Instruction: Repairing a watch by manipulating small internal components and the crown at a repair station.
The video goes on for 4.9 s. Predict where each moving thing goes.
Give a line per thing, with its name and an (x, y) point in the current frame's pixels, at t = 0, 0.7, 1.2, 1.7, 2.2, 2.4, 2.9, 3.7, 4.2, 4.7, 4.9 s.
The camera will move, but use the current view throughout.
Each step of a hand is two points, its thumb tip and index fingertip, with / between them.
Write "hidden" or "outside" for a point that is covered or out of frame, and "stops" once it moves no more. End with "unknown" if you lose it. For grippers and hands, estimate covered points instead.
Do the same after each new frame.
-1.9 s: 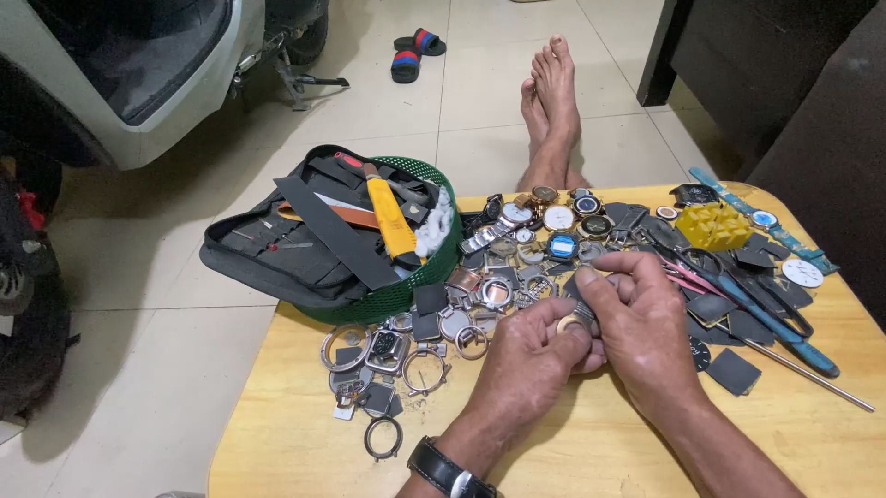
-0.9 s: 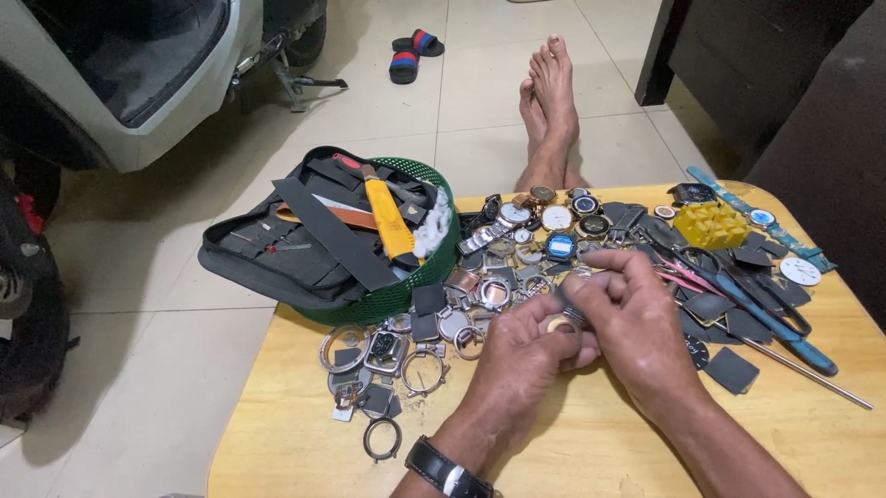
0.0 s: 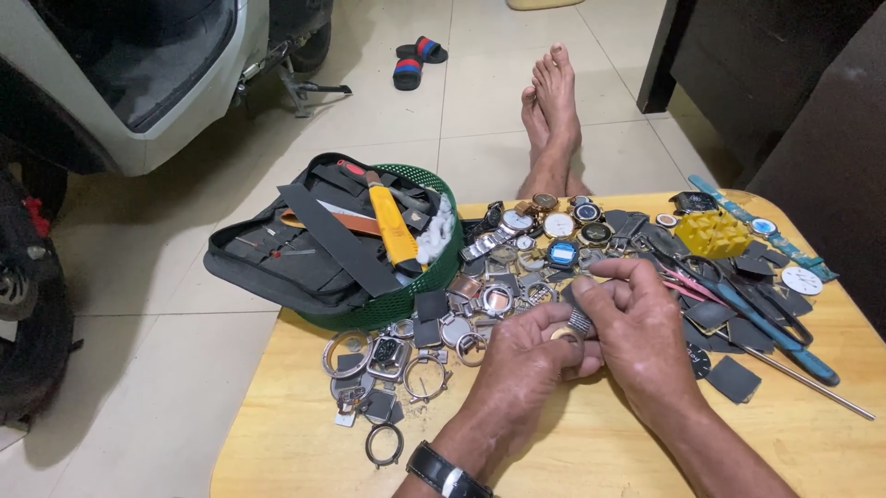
small dark gray sandpaper piece: (572, 296) (557, 319) (568, 295) (559, 311) (562, 301) (560, 320) (565, 297) (550, 320) (564, 295) (567, 300) (552, 321)
right hand: (581, 287)/(587, 271) (564, 313)/(582, 273) (578, 288)/(586, 272) (567, 310)/(566, 296) (572, 293)/(582, 271) (569, 311)/(581, 269) (573, 291)/(582, 264) (555, 312)/(577, 270) (574, 290)/(583, 268) (578, 294)/(590, 269) (557, 315)/(580, 268)

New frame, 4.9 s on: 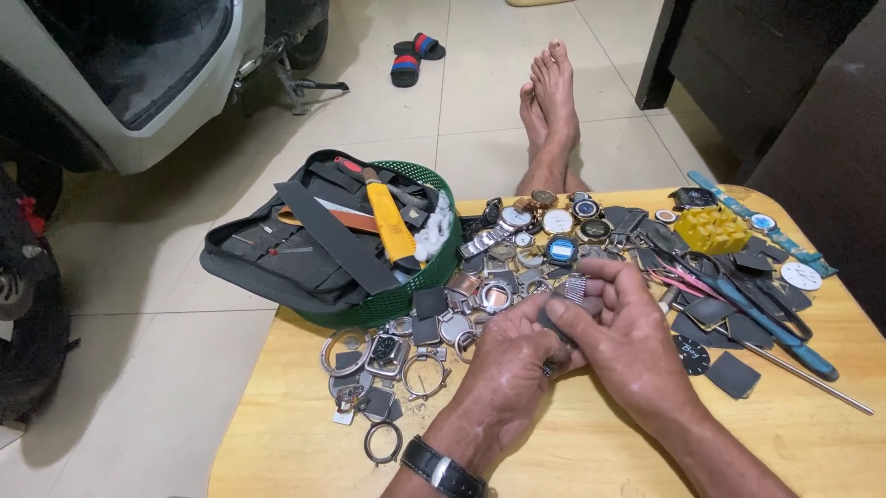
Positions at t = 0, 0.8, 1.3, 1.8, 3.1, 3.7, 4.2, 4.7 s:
small dark gray sandpaper piece: (551, 317) (570, 290) (566, 294) (579, 287) (558, 312) (549, 320) (574, 289) (576, 293)
left hand: (573, 342)/(583, 298) (565, 358)/(576, 304) (576, 349)/(591, 301) (571, 358)/(581, 305) (574, 349)/(592, 307) (568, 349)/(583, 313) (575, 355)/(581, 301) (581, 358)/(597, 308)
right hand: (556, 311)/(579, 264) (578, 280)/(589, 265) (576, 288)/(592, 262) (589, 276)/(603, 261) (568, 303)/(586, 268) (556, 319)/(579, 274) (582, 281)/(594, 264) (587, 286)/(600, 265)

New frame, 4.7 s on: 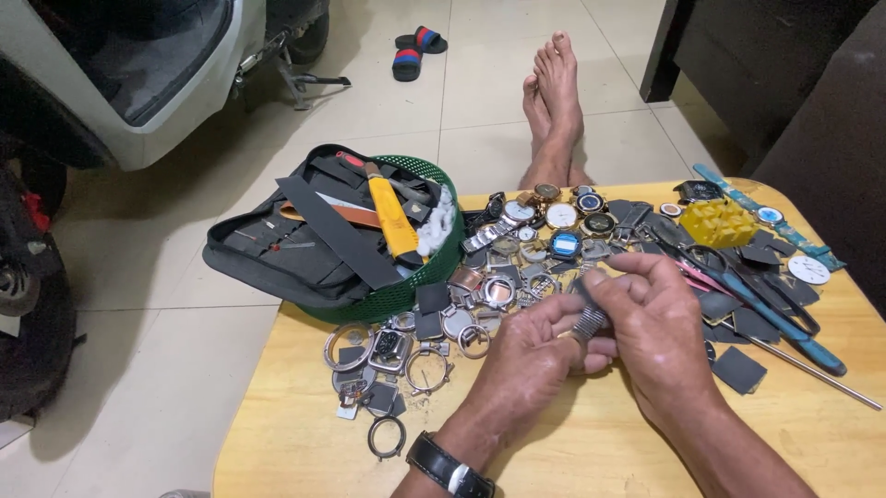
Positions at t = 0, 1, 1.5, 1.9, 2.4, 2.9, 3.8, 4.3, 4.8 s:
small dark gray sandpaper piece: (584, 289) (585, 286) (578, 290) (576, 300) (577, 284) (565, 312) (563, 312) (578, 283) (572, 304)
left hand: (589, 354)/(605, 303) (582, 353)/(606, 301) (581, 348)/(604, 307) (585, 349)/(607, 305) (584, 349)/(595, 298) (579, 342)/(595, 296) (572, 345)/(585, 286) (580, 361)/(589, 298) (583, 352)/(602, 294)
right hand: (596, 282)/(609, 260) (593, 277)/(610, 262) (587, 284)/(600, 262) (589, 289)/(601, 266) (586, 277)/(596, 261) (575, 308)/(581, 264) (569, 308)/(586, 262) (586, 278)/(596, 262) (583, 299)/(595, 259)

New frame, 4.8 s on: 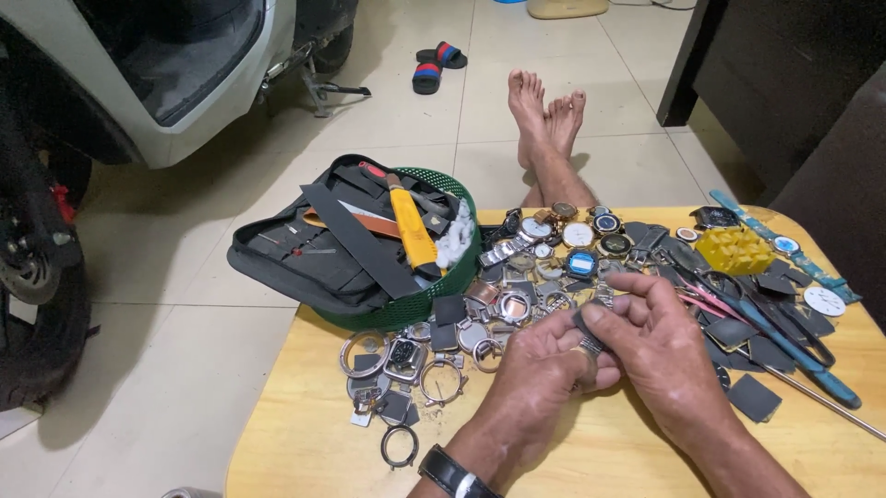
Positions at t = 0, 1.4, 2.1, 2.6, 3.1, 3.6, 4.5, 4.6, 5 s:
small dark gray sandpaper piece: (584, 322) (587, 307) (580, 325) (591, 303) (589, 311) (609, 292) (576, 319) (589, 302) (576, 321)
left hand: (595, 372)/(616, 314) (589, 371)/(606, 315) (591, 365)/(608, 313) (590, 376)/(611, 319) (584, 380)/(609, 319) (602, 347)/(602, 320) (587, 356)/(606, 308) (589, 356)/(600, 302) (584, 353)/(592, 301)
right hand: (596, 318)/(608, 278) (598, 299)/(608, 275) (588, 323)/(607, 281) (602, 299)/(614, 279) (606, 309)/(594, 281) (622, 291)/(633, 270) (592, 315)/(601, 272) (606, 299)/(601, 275) (584, 316)/(575, 298)

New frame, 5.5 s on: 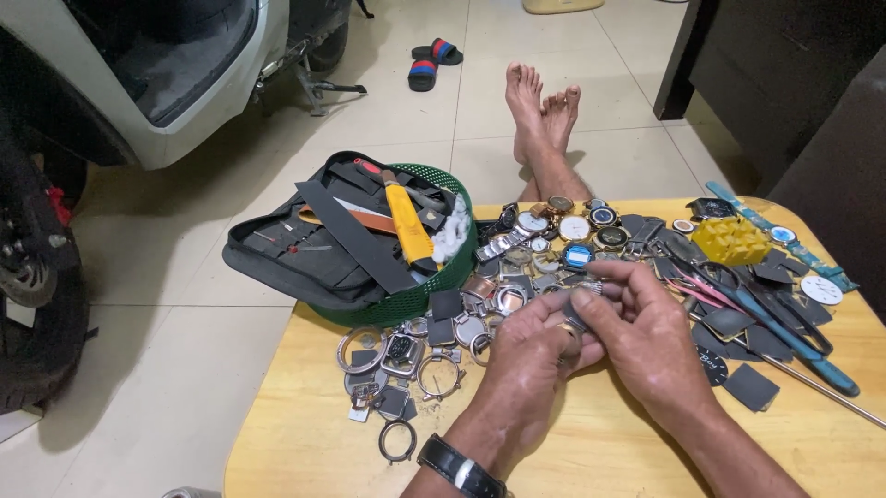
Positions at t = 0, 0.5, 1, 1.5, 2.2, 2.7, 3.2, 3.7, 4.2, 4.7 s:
small dark gray sandpaper piece: (573, 310) (584, 290) (579, 296) (575, 312) (588, 288) (579, 301) (569, 317) (573, 312) (590, 291) (587, 293)
left hand: (580, 341)/(587, 290) (584, 352)/(586, 300) (582, 356)/(601, 302) (581, 344)/(594, 298) (580, 358)/(596, 303) (581, 352)/(597, 304) (578, 347)/(594, 303) stops
right hand: (580, 304)/(588, 272) (594, 284)/(600, 266) (590, 290)/(601, 270) (586, 305)/(603, 271) (598, 285)/(609, 266) (592, 295)/(606, 272) (578, 309)/(600, 273) (580, 303)/(601, 277) (599, 284)/(613, 268) (594, 284)/(607, 268)

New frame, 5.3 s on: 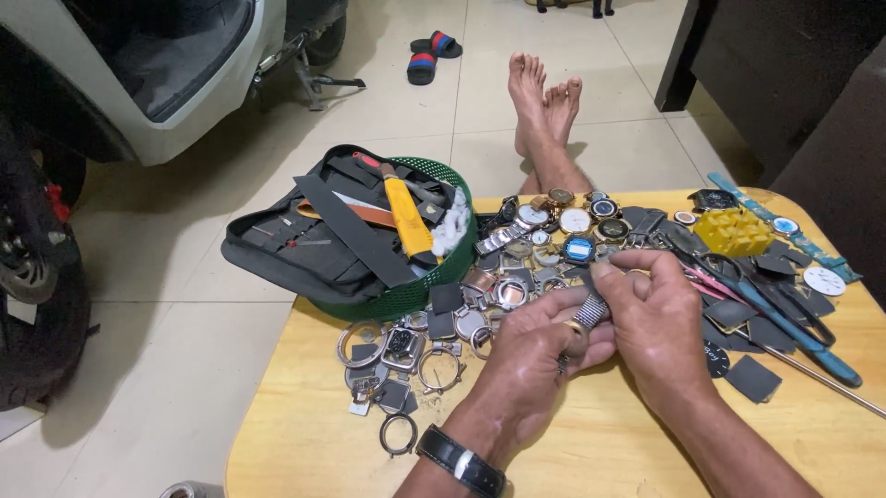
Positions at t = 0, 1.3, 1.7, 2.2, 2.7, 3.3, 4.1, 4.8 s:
small dark gray sandpaper piece: (591, 281) (575, 307) (587, 284) (572, 298) (566, 311) (569, 308) (590, 279) (572, 303)
left hand: (580, 345)/(593, 294) (578, 344)/(596, 286) (576, 348)/(587, 293) (580, 341)/(598, 284) (570, 338)/(573, 280) (571, 335)/(583, 283) (575, 348)/(589, 291) (577, 339)/(597, 296)
right hand: (598, 275)/(610, 260) (583, 297)/(601, 266) (596, 276)/(607, 259) (580, 291)/(601, 258) (570, 301)/(594, 263) (573, 300)/(600, 263) (598, 272)/(606, 261) (582, 290)/(603, 255)

